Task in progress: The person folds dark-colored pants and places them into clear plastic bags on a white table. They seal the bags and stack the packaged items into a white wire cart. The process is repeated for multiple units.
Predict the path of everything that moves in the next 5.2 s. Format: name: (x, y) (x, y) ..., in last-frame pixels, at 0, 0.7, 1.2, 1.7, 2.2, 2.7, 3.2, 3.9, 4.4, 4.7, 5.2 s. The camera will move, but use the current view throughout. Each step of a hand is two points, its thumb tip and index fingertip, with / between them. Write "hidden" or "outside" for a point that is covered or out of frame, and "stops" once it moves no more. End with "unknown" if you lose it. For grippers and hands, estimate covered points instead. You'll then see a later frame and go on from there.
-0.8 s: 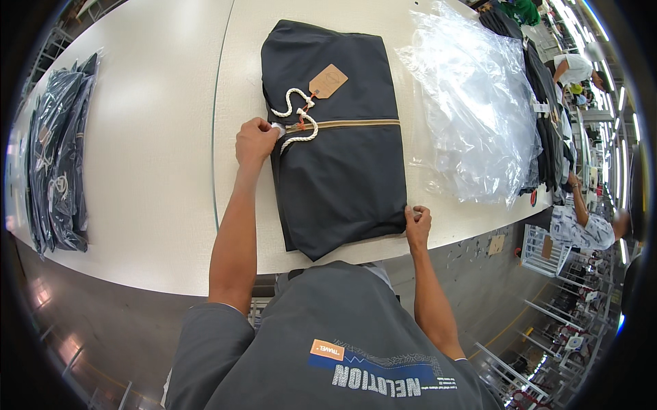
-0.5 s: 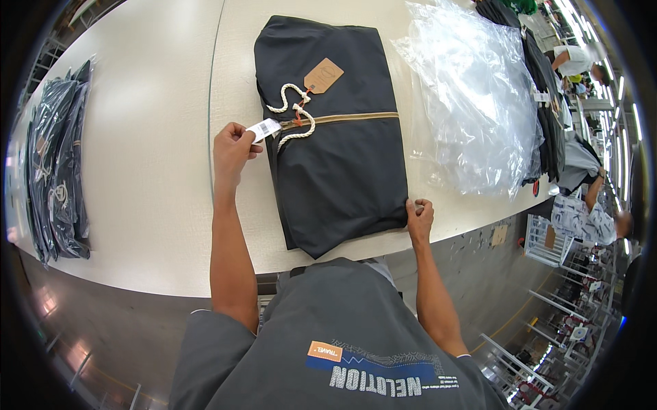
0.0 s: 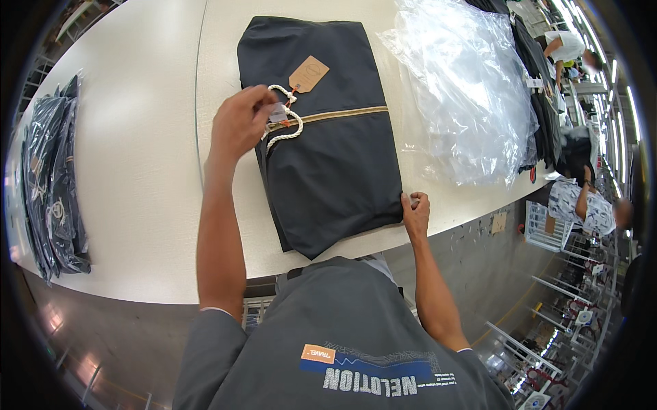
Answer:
clear plastic bag: hidden hidden hidden hidden hidden (451, 108) (470, 103) (551, 159) (418, 78) (290, 94) (274, 109)
brown cardboard hang tag: (309, 74) (309, 74) (313, 73) (340, 113) (313, 126) stops
white barcode tag: (276, 112) (253, 122) stops
left hand: (273, 105)/(271, 102) (290, 64)/(290, 61) (312, 90)/(295, 71) (328, 124)/(332, 95) (256, 209)/(241, 203) (276, 192)/(266, 190) (249, 200)/(236, 194) (356, 49)/outside (258, 113)/(264, 119) (218, 148)/(237, 160) (205, 137)/(183, 137)
right hand: (403, 195)/(413, 196) (402, 195)/(413, 196) (403, 195)/(414, 197) (398, 193)/(408, 196) (460, 166)/(455, 173) (468, 174)/(463, 182) (500, 153)/(488, 150) unknown

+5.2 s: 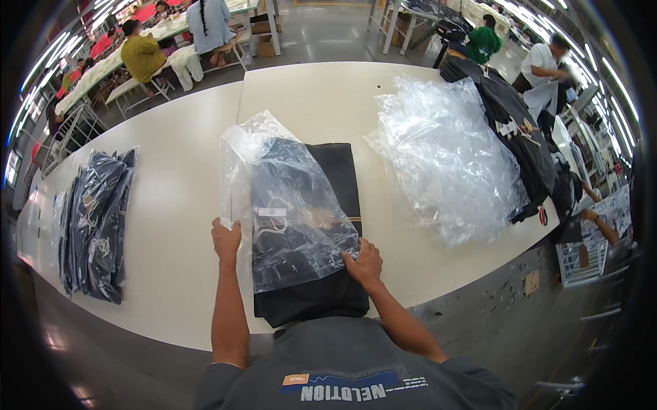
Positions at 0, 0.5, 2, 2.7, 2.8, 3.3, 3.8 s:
clear plastic bag: (287, 205) (298, 217) (295, 220) (294, 112) (299, 131) (298, 124) (297, 133)
left hand: (237, 222)/(220, 221) (342, 280)/(341, 266) (271, 291)/(252, 277) (214, 176)/(205, 151) (253, 202)/(251, 187) (250, 168)/(242, 152) (262, 183)/(248, 169)
right hand: (346, 252)/(361, 241) (385, 237)/(383, 237) (350, 246)/(354, 228) (394, 123)/(402, 95) (364, 181)/(374, 160) (356, 137)/(367, 127) (344, 177)/(352, 161)

